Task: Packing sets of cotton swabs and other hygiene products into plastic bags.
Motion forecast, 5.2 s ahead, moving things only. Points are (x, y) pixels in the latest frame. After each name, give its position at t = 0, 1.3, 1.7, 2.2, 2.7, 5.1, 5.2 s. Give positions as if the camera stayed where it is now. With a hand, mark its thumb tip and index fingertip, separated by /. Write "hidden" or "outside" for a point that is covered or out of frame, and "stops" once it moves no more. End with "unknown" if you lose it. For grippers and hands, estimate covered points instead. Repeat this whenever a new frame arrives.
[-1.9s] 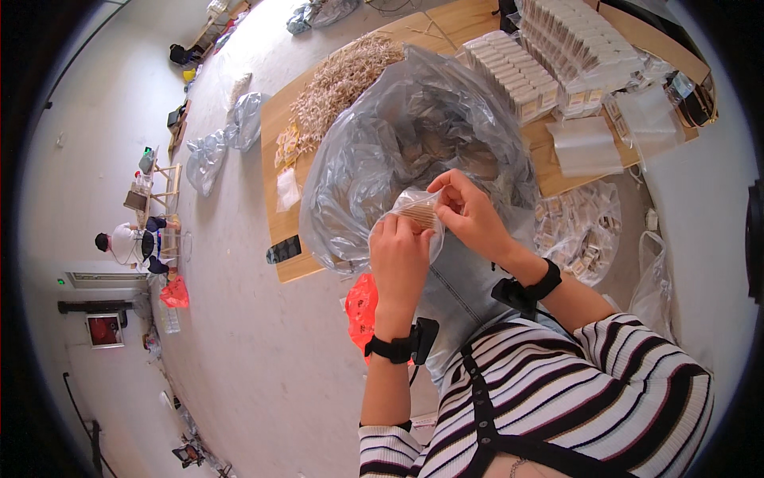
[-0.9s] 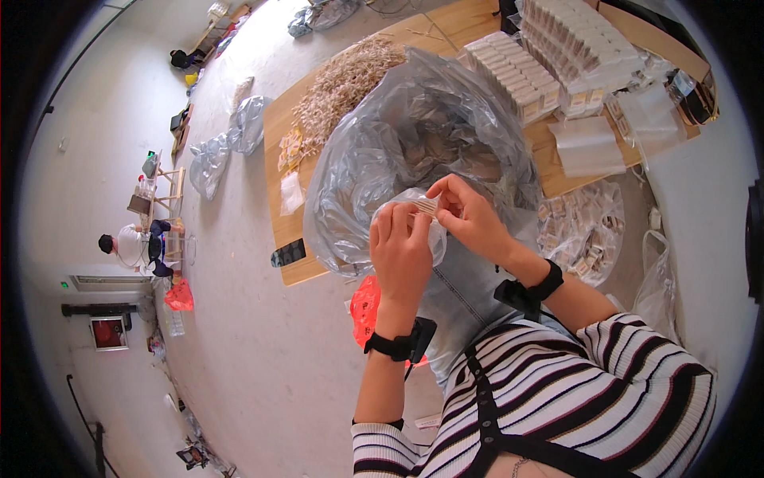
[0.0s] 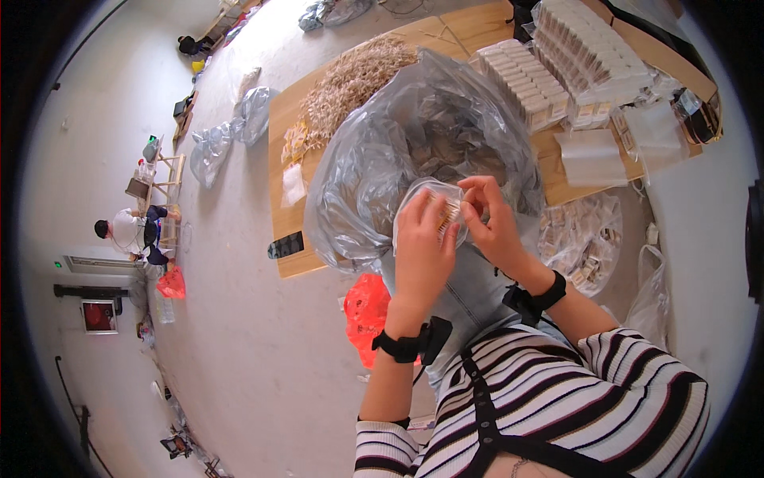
clear plastic bag of cotton swab packs: (437, 212) (432, 208) (428, 218) (427, 217) (434, 212) (475, 367) (480, 370)
left hand: (454, 225)/(441, 198) (441, 233)/(440, 218) (439, 252)/(439, 237) (440, 241)/(432, 225) (445, 239)/(432, 224) (466, 378)/(465, 369) (473, 381)/(473, 374)
right hand: (466, 206)/(461, 186) (445, 214)/(443, 184) (444, 227)/(441, 197) (440, 199)/(441, 189) (449, 178)/(448, 178) (495, 363)/(494, 346) (496, 362)/(498, 349)

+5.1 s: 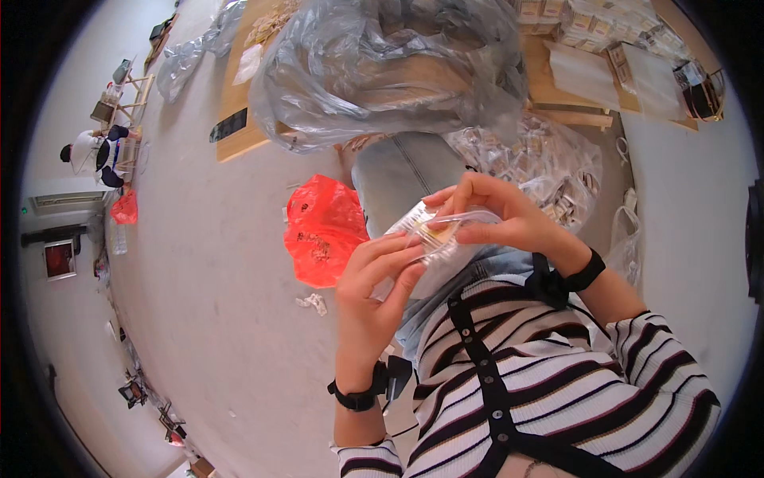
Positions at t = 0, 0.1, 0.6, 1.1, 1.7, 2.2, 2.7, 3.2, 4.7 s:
clear plastic bag of cotton swab packs: (431, 245) (437, 252) (436, 256) (481, 261) (401, 283) (478, 187) (442, 268) (441, 271) (398, 81)
left hand: (416, 264)/(416, 249) (427, 271)/(426, 256) (414, 273)/(405, 270) (481, 244)/(470, 229) (496, 235)/(483, 235) (483, 239)/(470, 239) (414, 300)/(409, 299) (370, 327)/(368, 322) (358, 90)/(345, 96)
right hand: (461, 240)/(459, 216) (461, 240)/(465, 222) (480, 221)/(476, 216) (492, 229)/(488, 222) (499, 225)/(498, 220) (519, 199)/(522, 203) (512, 212)/(512, 212) (515, 212)/(515, 210) (439, 70)/(444, 68)

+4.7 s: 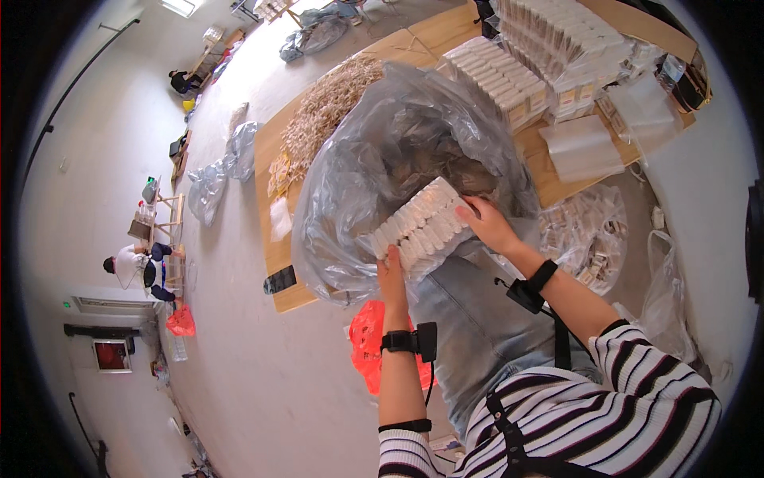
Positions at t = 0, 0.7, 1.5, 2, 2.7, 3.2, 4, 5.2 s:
clear plastic bag of cotton swab packs: (423, 227) (432, 221) (423, 238) (427, 232) (433, 198) (444, 216) (423, 207) (428, 210)
left hand: (391, 246)/(380, 245) (467, 230)/(423, 207) (418, 243)/(384, 236) (395, 259)/(400, 256) (416, 184)/(416, 190) (410, 205)/(399, 173) (398, 199)/(396, 191) (414, 218)/(413, 204)
right hand: (457, 210)/(460, 197) (446, 191)/(448, 166) (429, 204)/(427, 177) (430, 200)/(430, 176) (456, 225)/(450, 188) (447, 185)/(444, 180) (432, 186)/(428, 179) (446, 213)/(434, 202)

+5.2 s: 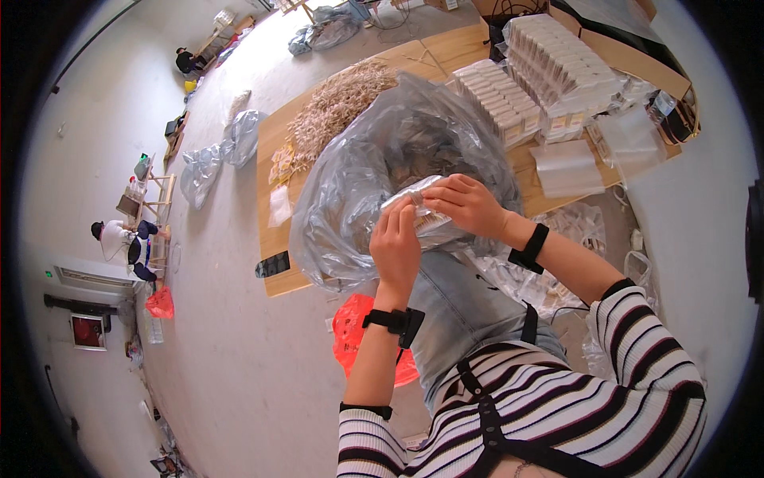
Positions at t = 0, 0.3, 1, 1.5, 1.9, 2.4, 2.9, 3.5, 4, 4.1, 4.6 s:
clear plastic bag of cotton swab packs: (424, 209) (423, 212) (424, 214) (420, 216) (421, 220) (423, 234) (424, 232) (422, 227) (429, 223) (434, 220) (441, 221)
left hand: (411, 215)/(412, 202) (415, 222)/(417, 212) (404, 224)/(407, 207) (390, 207)/(396, 194) (397, 228)/(404, 210) (398, 235)/(398, 225) (400, 228)/(401, 213) (372, 207)/(373, 212) (389, 237)/(380, 231) (399, 223)/(380, 206) (444, 233)/(415, 202)
right hand: (440, 213)/(430, 202) (439, 218)/(431, 210) (436, 210)/(433, 205) (433, 187)/(425, 184) (439, 215)/(433, 208) (437, 220)/(431, 215) (432, 210)/(425, 206) (431, 170)/(431, 150) (439, 190)/(445, 175) (449, 189)/(453, 175) (445, 195)/(449, 178)

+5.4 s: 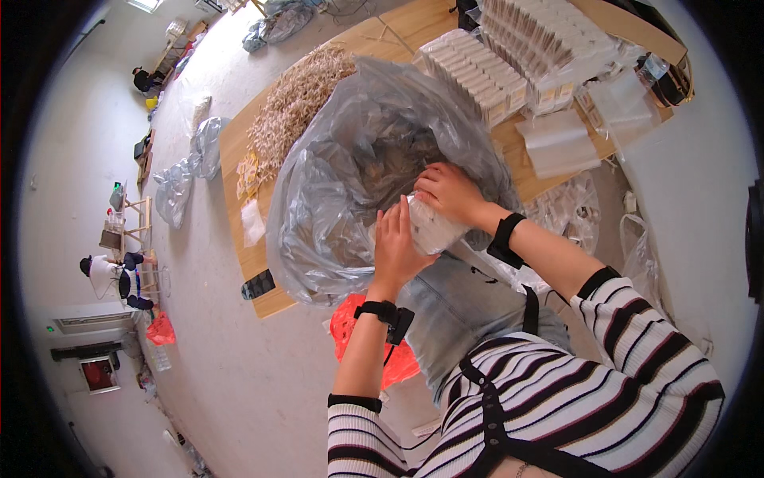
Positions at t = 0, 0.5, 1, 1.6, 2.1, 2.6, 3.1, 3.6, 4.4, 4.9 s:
clear plastic bag of cotton swab packs: (427, 225) (427, 229) (411, 234) (408, 207) (382, 220) (407, 198) (411, 203) (413, 211) (402, 213) (396, 212)
left hand: (437, 256)/(403, 196) (452, 256)/(415, 208) (365, 273)/(348, 270) (363, 232)/(362, 232) (372, 212)/(371, 208) (375, 201)/(363, 190) (399, 201)/(385, 192) (402, 207)/(391, 205) (376, 208)/(367, 195) (371, 217)/(373, 202)
right hand: (418, 199)/(419, 187) (422, 199)/(416, 183) (433, 195)/(430, 171) (447, 188)/(451, 164) (393, 224)/(389, 204) (404, 160)/(403, 158) (409, 187)/(414, 178) (416, 202)/(420, 189) (405, 164)/(371, 150) (402, 194)/(404, 188)

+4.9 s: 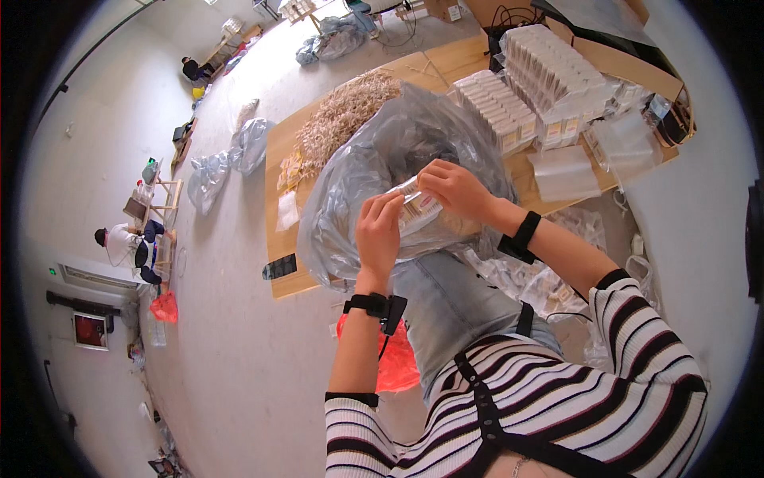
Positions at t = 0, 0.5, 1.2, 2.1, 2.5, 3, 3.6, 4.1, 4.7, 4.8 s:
clear plastic bag of cotton swab packs: (418, 207) (407, 212) (414, 216) (415, 232) (416, 230) (419, 231) (421, 239) (426, 223) (436, 227) (434, 227)
left hand: (397, 208)/(401, 196) (399, 219)/(400, 209) (402, 232)/(406, 217) (396, 239)/(400, 227) (403, 236)/(406, 220) (408, 237)/(408, 234) (413, 252)/(412, 242) (421, 245)/(419, 236) (482, 277)/(486, 266) (455, 278)/(457, 262)
right hand: (424, 194)/(427, 188) (424, 212)/(418, 206) (425, 223)/(416, 217) (429, 224)/(418, 219) (433, 227)/(427, 225) (431, 228)/(426, 220) (434, 245)/(422, 237) (444, 212)/(450, 219) (472, 193)/(475, 195) (473, 192)/(477, 194)

